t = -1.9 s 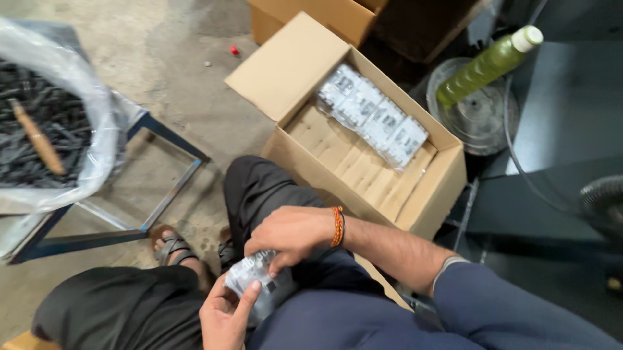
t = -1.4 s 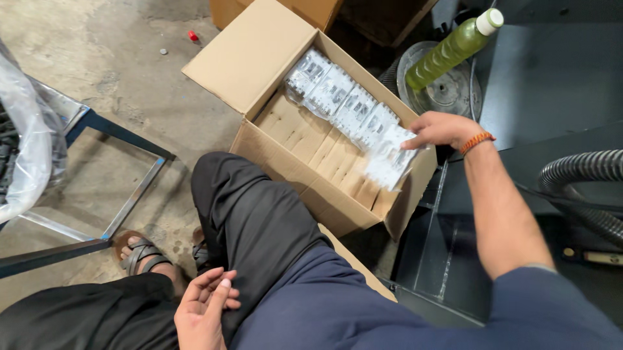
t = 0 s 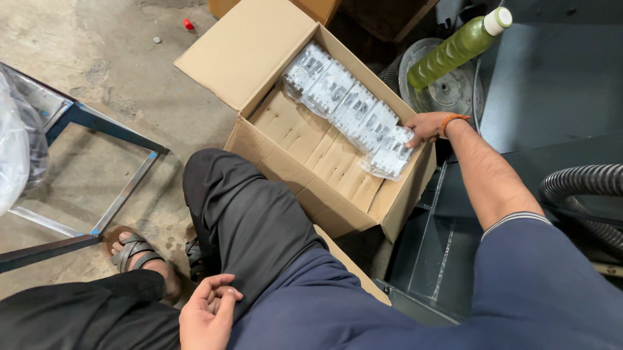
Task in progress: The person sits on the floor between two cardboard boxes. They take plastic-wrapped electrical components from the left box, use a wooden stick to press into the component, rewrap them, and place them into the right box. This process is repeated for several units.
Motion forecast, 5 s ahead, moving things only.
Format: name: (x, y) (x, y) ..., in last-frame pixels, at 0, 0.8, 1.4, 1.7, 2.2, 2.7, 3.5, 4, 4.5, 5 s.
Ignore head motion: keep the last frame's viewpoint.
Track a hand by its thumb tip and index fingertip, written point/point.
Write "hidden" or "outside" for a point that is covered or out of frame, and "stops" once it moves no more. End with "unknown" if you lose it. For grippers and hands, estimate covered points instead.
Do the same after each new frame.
white circuit breaker housing: hidden hidden outside outside outside outside (168, 328) (159, 308) (173, 302) (188, 283)
small clear plastic bag: hidden hidden outside outside outside outside (164, 329) (161, 300) (178, 294) (192, 278)
left hand: (230, 290)/(230, 279) (226, 290)/(226, 278) outside outside outside outside outside outside/(96, 344) outside/(106, 340) outside/(114, 325)
right hand: (406, 148)/(406, 143) (375, 162)/(385, 121) (254, 184)/(253, 150) (222, 230)/(221, 204) (202, 255)/(206, 241) (202, 230)/(212, 222) (137, 314)/(145, 314) (176, 324)/(163, 317) (193, 290)/(175, 293) (189, 289)/(186, 283)

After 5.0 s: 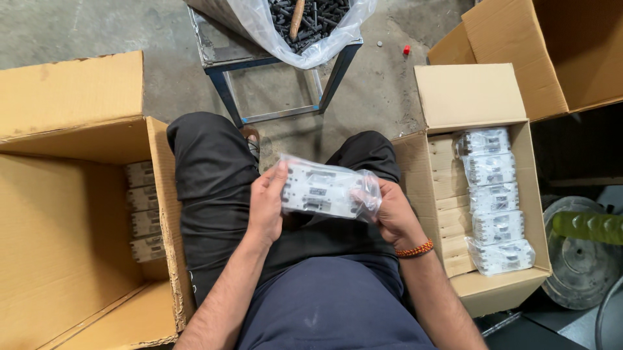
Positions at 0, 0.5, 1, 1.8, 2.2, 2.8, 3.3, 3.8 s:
white circuit breaker housing: (323, 191) (352, 195) (349, 205) (310, 168) (302, 164) (291, 159) stops
small clear plastic bag: (329, 191) (301, 184) (320, 244) (325, 218) (321, 213) (313, 204) (305, 202) (306, 202)
left hand: (282, 166)/(299, 166) (250, 144)/(268, 148) (339, 228)/(350, 196) (307, 192)/(311, 173) (297, 174)/(306, 163) (284, 168)/(298, 152) (291, 168)/(298, 158) (293, 168)/(299, 160)
right hand: (353, 193)/(350, 189) (389, 188)/(383, 183) (360, 181)/(350, 175) (326, 28)/(324, 19) (339, 46)/(336, 38) (315, 163)/(318, 161) (310, 172)/(317, 172) (317, 175)/(312, 170)

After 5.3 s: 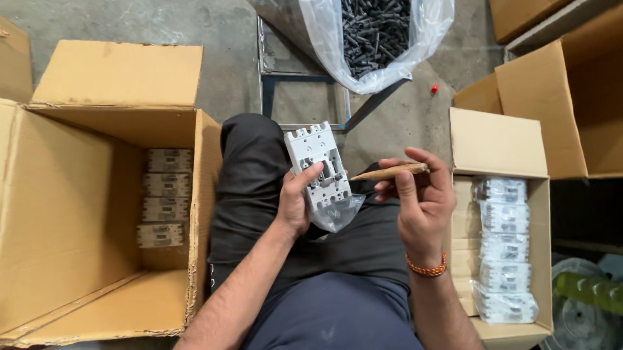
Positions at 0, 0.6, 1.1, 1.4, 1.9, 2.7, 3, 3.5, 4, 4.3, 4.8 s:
white circuit breaker housing: (318, 166) (320, 171) (318, 171) (319, 170) (331, 184) (407, 211) (385, 236) (382, 220) (364, 218) stops
small clear plastic bag: (337, 213) (332, 217) (332, 217) (336, 216) (336, 232) (328, 197) (336, 188) (362, 203) (362, 206) (356, 202) (345, 199)
pointed wooden stick: (389, 172) (383, 185) (382, 183) (408, 166) (358, 36) stops
left hand: (318, 167)/(333, 162) (322, 173)/(334, 170) (320, 174)/(330, 169) (317, 169)/(333, 166) (320, 174)/(343, 179) (292, 179)/(302, 152) (303, 170)/(306, 158) (323, 179)/(324, 174) (361, 207)/(348, 192) (345, 206)/(340, 194) (328, 182)/(325, 178)
right hand: (404, 172)/(409, 154) (372, 188)/(383, 164) (376, 182)/(387, 175) (409, 161)/(418, 159) (369, 109)/(378, 78) (418, 224)/(427, 193) (395, 248)/(395, 201) (394, 236)/(387, 214) (377, 240)/(369, 222) (364, 237)/(354, 212) (361, 229)/(352, 200)

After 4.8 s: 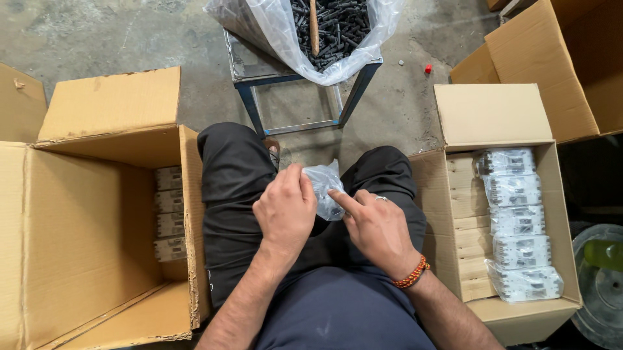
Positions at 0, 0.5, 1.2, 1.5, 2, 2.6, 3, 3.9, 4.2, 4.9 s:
white circuit breaker housing: (343, 206) (394, 202) (361, 193) (349, 197) (358, 197) (351, 191) (321, 203) (341, 236) (444, 194) (459, 167)
small clear plastic bag: (323, 189) (322, 187) (315, 163) (309, 172) (309, 164) (346, 181) (333, 201) (342, 234) (444, 194) (459, 167)
left hand: (303, 174)/(301, 171) (309, 169)/(307, 163) (333, 185)/(332, 180) (332, 182)/(331, 177) (329, 186)/(329, 177) (344, 195)/(346, 192) (355, 210)/(352, 213) (341, 217)/(339, 209) (354, 223)/(353, 217) (256, 219)/(256, 213)
right hand: (345, 216)/(330, 188) (409, 209)/(418, 182) (372, 212)/(380, 184) (371, 227)/(370, 197) (379, 207)/(384, 182) (366, 208)/(379, 171) (368, 235)/(372, 196) (361, 213)/(348, 209) (483, 186)/(459, 174) (461, 167)/(458, 182)

